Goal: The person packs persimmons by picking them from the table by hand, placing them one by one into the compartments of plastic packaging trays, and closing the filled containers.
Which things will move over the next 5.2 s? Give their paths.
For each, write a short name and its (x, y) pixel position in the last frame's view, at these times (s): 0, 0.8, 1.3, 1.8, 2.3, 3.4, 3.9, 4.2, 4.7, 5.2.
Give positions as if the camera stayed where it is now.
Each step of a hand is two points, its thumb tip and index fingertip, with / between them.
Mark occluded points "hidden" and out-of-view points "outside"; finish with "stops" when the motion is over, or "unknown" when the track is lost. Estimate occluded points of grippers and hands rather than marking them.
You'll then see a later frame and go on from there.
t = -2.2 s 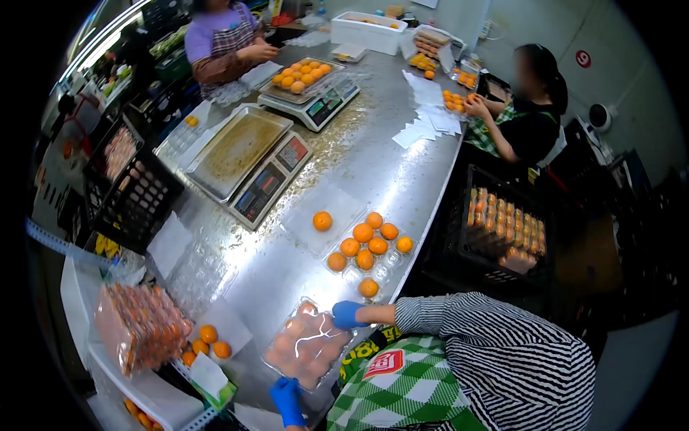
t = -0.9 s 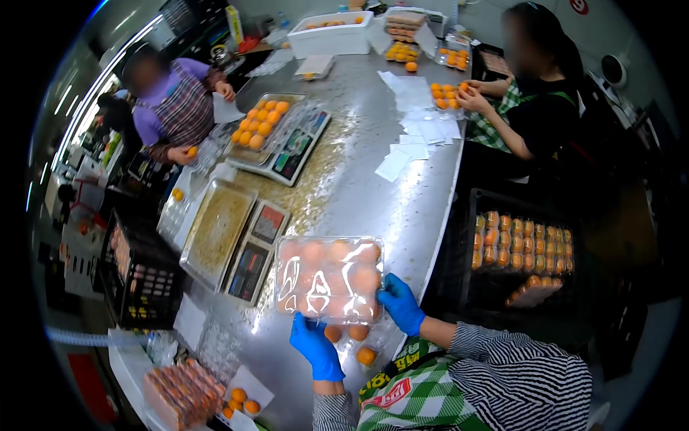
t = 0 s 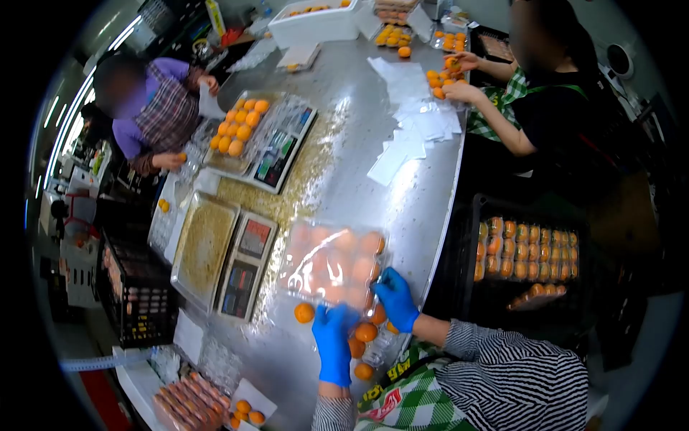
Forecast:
closed plastic container of persimmons: (333, 265) (339, 193) (334, 194) stops
orange persimmon: (327, 351) (327, 351) (327, 351) (327, 351) (327, 351) (300, 403) (305, 417) (305, 416) (307, 412) (318, 409)
left hand: (342, 308)/(338, 302) (342, 345)/(347, 335) (323, 392)/(326, 385) (340, 375)/(343, 371) (324, 385)/(329, 384) (293, 420)/(293, 406) (295, 429)/(305, 416) (296, 427)/(306, 416) (302, 428)/(299, 419) (309, 420)/(310, 414)
right hand: (372, 286)/(376, 286) (373, 173)/(373, 176) (327, 246)/(318, 211) (347, 255)/(335, 236) (366, 324)/(364, 316) (329, 414)/(312, 402) outside/(295, 421) outside/(295, 418) (314, 425)/(300, 409) (320, 420)/(301, 412)

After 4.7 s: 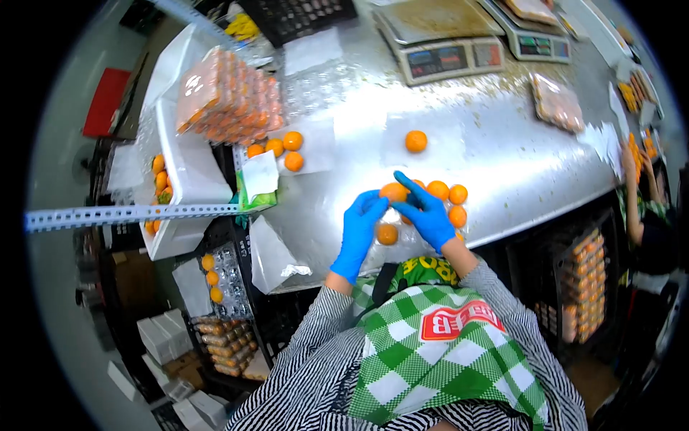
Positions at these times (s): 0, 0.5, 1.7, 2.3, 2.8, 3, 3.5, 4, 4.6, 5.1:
orange persimmon: (394, 194) (387, 208) stops
orange persimmon: (292, 141) (292, 141) (339, 145) (360, 152) (354, 149) (356, 146) (374, 173) (407, 220) (402, 207) (405, 213)
left hand: (383, 200)/(382, 191) (371, 206)/(373, 205) (348, 155)/(328, 139) (254, 172)/(248, 170) (274, 215)/(267, 197) (281, 208)/(277, 190) (369, 176)/(364, 165) (392, 214)/(398, 213) (397, 210)/(395, 197) (389, 208)/(394, 201)
right hand: (397, 209)/(399, 181) (382, 218)/(379, 190) (366, 161)/(370, 141) (359, 165)/(358, 138) (354, 162)/(353, 134) (357, 161)/(355, 135) (370, 191)/(375, 159) (402, 233)/(405, 209) (392, 224)/(406, 189) (393, 230)/(410, 194)

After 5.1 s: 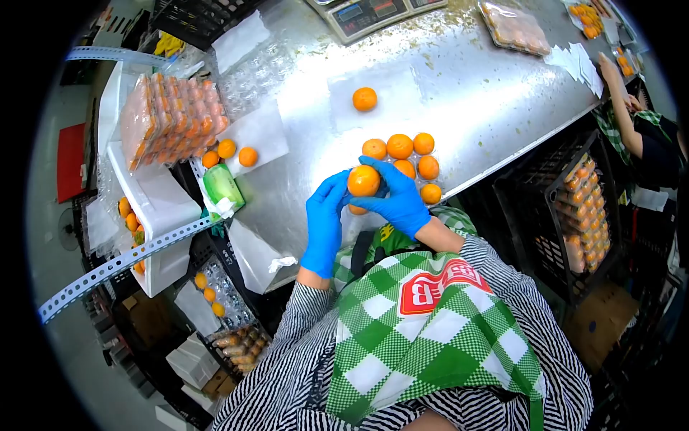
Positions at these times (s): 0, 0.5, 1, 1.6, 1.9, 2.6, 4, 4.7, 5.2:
orange persimmon: (363, 181) (350, 180) (331, 158) (300, 172) (302, 177) (314, 144) (292, 173) (322, 158) (376, 146)
orange persimmon: (374, 150) (374, 150) (374, 150) (368, 147) (345, 152) (349, 154) (345, 146) (348, 154) (348, 154)
left hand: (343, 181)/(349, 171) (353, 181)/(355, 173) (324, 162)/(332, 151) (297, 177)/(302, 167) (300, 181)/(303, 171) (292, 145)/(323, 135) (274, 176)/(296, 165) (329, 165)/(317, 146) (379, 157)/(370, 137)
right hand: (355, 203)/(364, 160) (366, 213)/(363, 173) (410, 181)/(411, 155) (365, 156)/(374, 140) (345, 162)/(352, 143) (361, 163)/(360, 146) (345, 147)/(351, 138) (407, 135)/(411, 118) (397, 159)/(401, 137)

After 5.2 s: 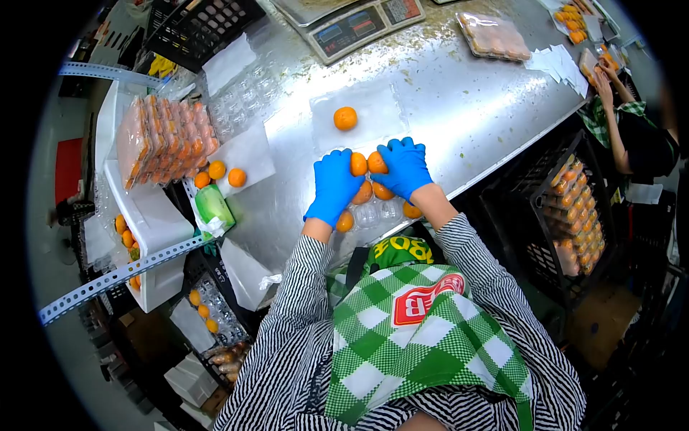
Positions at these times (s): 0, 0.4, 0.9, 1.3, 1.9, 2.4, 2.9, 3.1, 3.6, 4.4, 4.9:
orange persimmon: (378, 163) (377, 161) (381, 143) (367, 156) (387, 151) (384, 146) (383, 143) (381, 145) (353, 164) (380, 160) (367, 152)
small orange persimmon: (403, 157) (403, 157) (403, 157) (403, 157) (403, 157) (403, 157) (403, 157) (403, 157) (403, 157) (406, 156) (420, 147)
left hand: (360, 175)/(351, 156) (363, 173)/(349, 158) (365, 162)/(356, 140) (377, 171)/(353, 137) (396, 157)/(377, 142) (397, 152)/(372, 134) (385, 147)/(367, 131) (396, 156)/(372, 129) (343, 162)/(346, 162) (394, 167)/(370, 152) (376, 159)/(359, 140)
right hand: (378, 176)/(381, 153) (381, 171)/(385, 153) (405, 134)/(380, 134) (383, 148)/(364, 139) (399, 165)/(383, 126) (393, 154)/(380, 121) (393, 149)/(378, 115) (391, 153)/(376, 115) (407, 150)/(397, 126) (406, 164)/(406, 147) (420, 140)/(409, 141)

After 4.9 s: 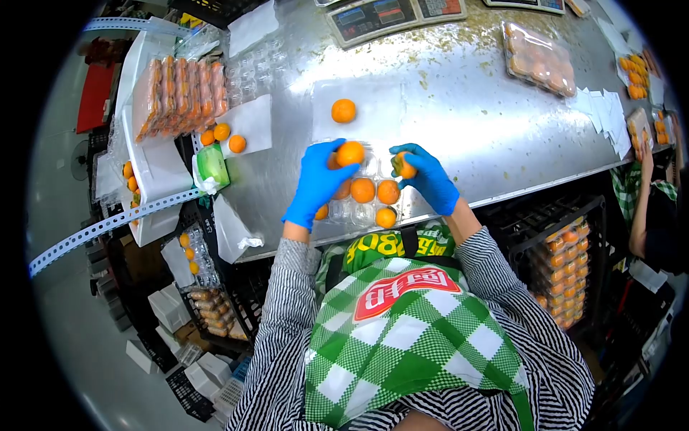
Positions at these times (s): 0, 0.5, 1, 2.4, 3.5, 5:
orange persimmon: (350, 155) (316, 177) (361, 195) stops
small orange persimmon: (404, 165) (399, 161) (394, 157) (383, 160) (352, 203) (349, 198)
orange persimmon: (363, 191) (368, 176) (374, 158) (354, 168) (342, 173) (340, 169)
left hand: (354, 166)/(344, 142) (303, 188)/(313, 174) (364, 209)/(351, 183) (337, 203)/(327, 187) (336, 203)/(322, 161) (310, 172)/(317, 157)
right hand: (402, 160)/(393, 156) (362, 199)/(358, 189) (374, 163)/(378, 149) (384, 132)/(371, 140) (367, 167)/(339, 163) (335, 194)/(345, 164)

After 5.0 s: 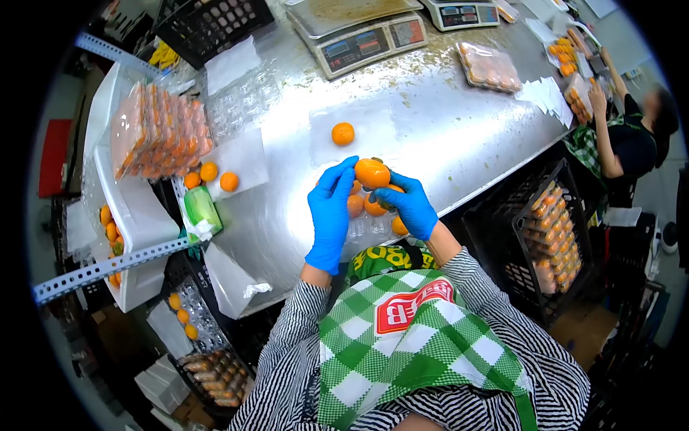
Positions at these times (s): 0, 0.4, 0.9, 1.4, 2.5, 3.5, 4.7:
small orange persimmon: (390, 195) (394, 185) (400, 189) (394, 202) (424, 179) (396, 191) (398, 178)
left hand: (351, 175)/(353, 161) (360, 183)/(349, 155) (365, 187)/(353, 159) (380, 198)/(363, 167) (369, 177)/(362, 161) (376, 188)/(384, 186) (319, 215)/(329, 211)
right hand: (375, 194)/(372, 170) (370, 194)/(373, 152) (375, 198)/(378, 158) (388, 183)/(377, 183) (445, 167)/(421, 160) (395, 209)/(399, 170) (402, 189)/(407, 168)

